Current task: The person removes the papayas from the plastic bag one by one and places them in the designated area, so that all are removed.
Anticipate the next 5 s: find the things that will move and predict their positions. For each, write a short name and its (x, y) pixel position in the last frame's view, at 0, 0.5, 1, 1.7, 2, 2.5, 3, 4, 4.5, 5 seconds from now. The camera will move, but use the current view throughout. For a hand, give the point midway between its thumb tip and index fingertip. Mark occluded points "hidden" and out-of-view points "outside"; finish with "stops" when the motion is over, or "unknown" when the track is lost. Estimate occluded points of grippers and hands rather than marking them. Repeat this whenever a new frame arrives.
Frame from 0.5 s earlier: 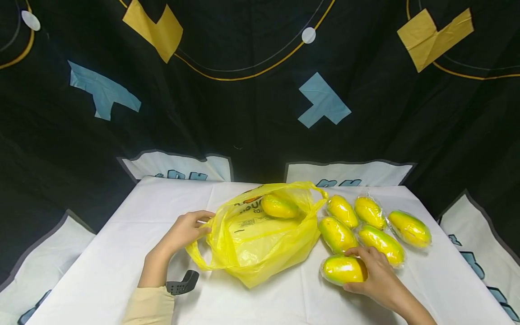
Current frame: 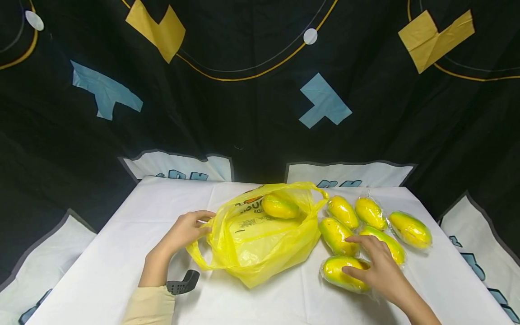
plastic-wrapped yellow papaya: (280, 206) (280, 206) (280, 206) (280, 206) (280, 206) (280, 205) (279, 205) (277, 209) (273, 214) (268, 219)
right hand: (335, 253) (320, 232) (299, 210) (272, 199) (265, 199) (261, 202) (266, 204) (266, 207) (261, 209) (256, 214)

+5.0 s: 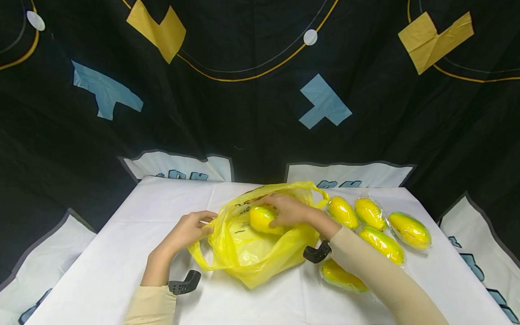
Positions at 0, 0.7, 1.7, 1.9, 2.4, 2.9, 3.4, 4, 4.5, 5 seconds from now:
plastic-wrapped yellow papaya: (268, 219) (266, 222) (277, 216) (279, 213) (288, 211) (306, 220) (330, 229) (362, 244) (383, 255) (388, 266)
right hand: (256, 215) (256, 217) (270, 210) (273, 208) (282, 206) (302, 213) (324, 223) (355, 236) (377, 248) (381, 257)

